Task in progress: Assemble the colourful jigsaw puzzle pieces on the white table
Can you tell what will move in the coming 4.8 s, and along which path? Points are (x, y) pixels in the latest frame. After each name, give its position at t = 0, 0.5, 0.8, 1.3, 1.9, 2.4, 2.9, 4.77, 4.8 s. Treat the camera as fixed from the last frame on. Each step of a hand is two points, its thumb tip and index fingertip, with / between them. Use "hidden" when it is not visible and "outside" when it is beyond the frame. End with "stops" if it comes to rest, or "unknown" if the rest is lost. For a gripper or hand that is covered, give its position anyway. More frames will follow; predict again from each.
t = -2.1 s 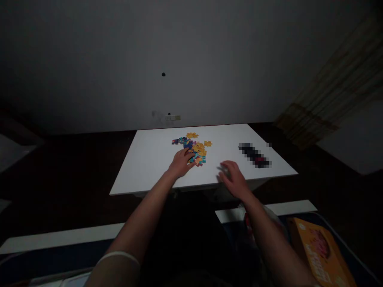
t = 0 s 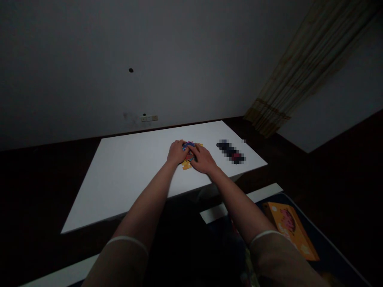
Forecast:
blue and orange jigsaw piece: hidden hidden hidden hidden (175, 172) (169, 176) (168, 177) (159, 168) (159, 169)
left hand: (188, 147)/(186, 144) (186, 146)/(184, 141) (191, 173)/(186, 148) (191, 161)/(187, 146) (168, 174)/(170, 172) (160, 185)/(159, 168) (160, 182)/(159, 168) (158, 193)/(164, 184) (158, 193)/(164, 184)
right hand: (193, 160)/(190, 146) (196, 155)/(192, 148) (195, 154)/(192, 151) (200, 149)/(199, 148) (174, 175)/(173, 173) (175, 181)/(169, 171) (171, 182)/(165, 179) (160, 168)/(156, 166) (160, 169)/(156, 166)

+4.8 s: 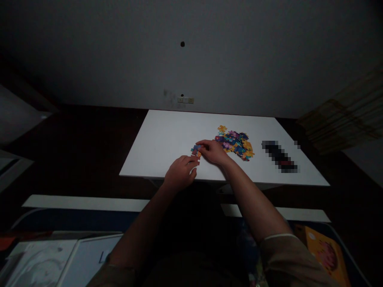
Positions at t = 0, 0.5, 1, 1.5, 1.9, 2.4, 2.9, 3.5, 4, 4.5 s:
blue and orange jigsaw piece: (197, 149) (196, 150) (201, 154) (203, 160) stops
red jigsaw piece: (217, 143) (217, 143) (217, 143) (217, 143) (217, 143) (217, 143) (216, 143) (210, 146) (205, 149) (207, 153)
left hand: (195, 170)/(202, 164) (194, 169)/(201, 165) (195, 169)/(196, 167) (191, 164)/(191, 159) (198, 171)/(202, 165) (202, 181)/(203, 169) (202, 182)/(203, 170) stops
right hand: (198, 149)/(195, 146) (198, 150)/(193, 147) (199, 155)/(200, 154) (203, 161)/(204, 160) (204, 158)/(201, 157) (220, 150)/(215, 139) (220, 149)/(216, 144) (212, 152)/(209, 142) (206, 155)/(204, 143) (207, 155)/(206, 149)

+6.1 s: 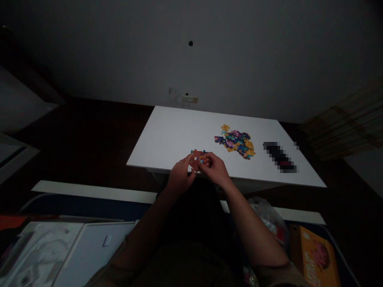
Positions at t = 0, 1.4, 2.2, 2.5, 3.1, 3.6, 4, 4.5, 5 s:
red jigsaw piece: (195, 165) (197, 163) (200, 167) (201, 168) (189, 147) (194, 144) (193, 143) (197, 140) (197, 145)
left hand: (195, 169)/(195, 155) (200, 176)/(203, 158) (199, 174)/(204, 165) (195, 173)/(203, 167) (187, 148)/(192, 148) (191, 147)/(197, 143) (191, 147)/(195, 135) (196, 141)/(195, 139) (196, 144)/(196, 146)
right hand: (200, 163)/(201, 160) (204, 158)/(199, 153) (205, 158)/(200, 153) (205, 158)/(201, 151) (208, 158)/(203, 150) (205, 158)/(201, 152) stops

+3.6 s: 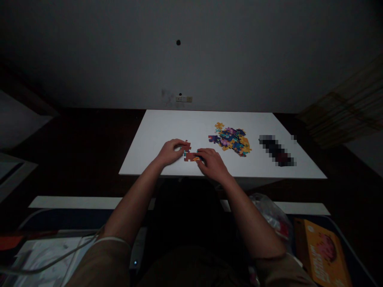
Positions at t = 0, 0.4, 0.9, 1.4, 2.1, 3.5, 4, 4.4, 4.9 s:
left hand: (184, 150)/(189, 146) (184, 150)/(187, 138) (189, 143)/(187, 141) (188, 147)/(189, 149) (189, 147)/(187, 146) (188, 147)/(186, 147) (188, 146)/(189, 148) stops

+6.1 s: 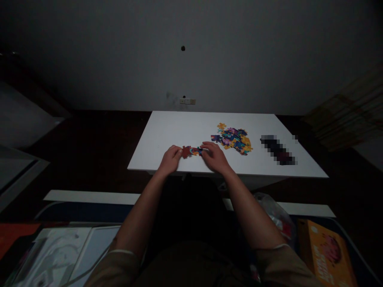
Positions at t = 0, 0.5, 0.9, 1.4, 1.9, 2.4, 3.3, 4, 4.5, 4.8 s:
red jigsaw piece: (186, 151) (188, 154) (192, 156) (196, 158) (196, 159) (196, 159) (195, 159) (196, 160) (195, 163) (192, 161)
left hand: (182, 151)/(184, 155) (184, 155)/(185, 155) (189, 155)/(190, 156) (191, 159)/(198, 151) (193, 158)/(198, 150) (196, 160)/(200, 154) (196, 158)/(199, 151) (194, 163)/(195, 149) unknown
right hand: (203, 153)/(199, 148) (213, 149)/(207, 147) (202, 156)/(199, 149) (201, 157)/(200, 154) (201, 159)/(198, 157) (202, 159)/(198, 156) (201, 159)/(198, 156) (199, 161)/(200, 157) (196, 164)/(200, 161) (191, 165)/(196, 162)

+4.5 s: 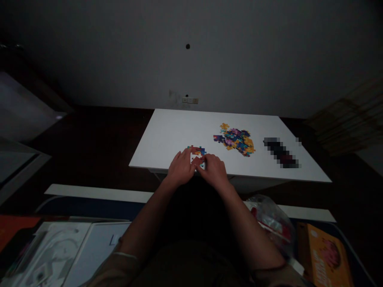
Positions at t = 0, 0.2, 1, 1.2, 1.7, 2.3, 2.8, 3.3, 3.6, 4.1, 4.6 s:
red jigsaw piece: (197, 163) (195, 161) (193, 158) (193, 158) (193, 159) (192, 160) (192, 162) (192, 157) (192, 156) (193, 157) (196, 157)
right hand: (198, 163)/(202, 161) (194, 164)/(198, 162) (198, 161)/(195, 156) (199, 162)/(196, 155) (197, 161)/(197, 158) (194, 163)/(194, 154) (195, 164)/(194, 156) (193, 159)/(196, 153) stops

